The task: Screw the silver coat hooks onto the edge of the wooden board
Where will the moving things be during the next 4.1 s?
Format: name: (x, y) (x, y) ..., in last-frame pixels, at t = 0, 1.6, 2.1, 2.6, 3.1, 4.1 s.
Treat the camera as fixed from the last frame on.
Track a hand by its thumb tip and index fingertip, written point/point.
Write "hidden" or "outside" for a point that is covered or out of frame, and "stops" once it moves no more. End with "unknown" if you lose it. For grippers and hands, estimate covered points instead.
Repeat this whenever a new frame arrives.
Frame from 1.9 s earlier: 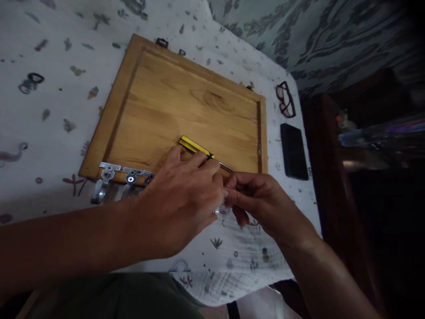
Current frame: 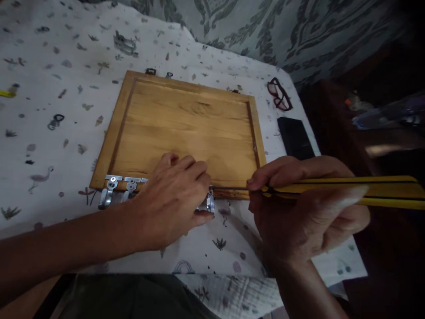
right hand: (346, 185)/(269, 190) (284, 196)/(257, 196) unknown

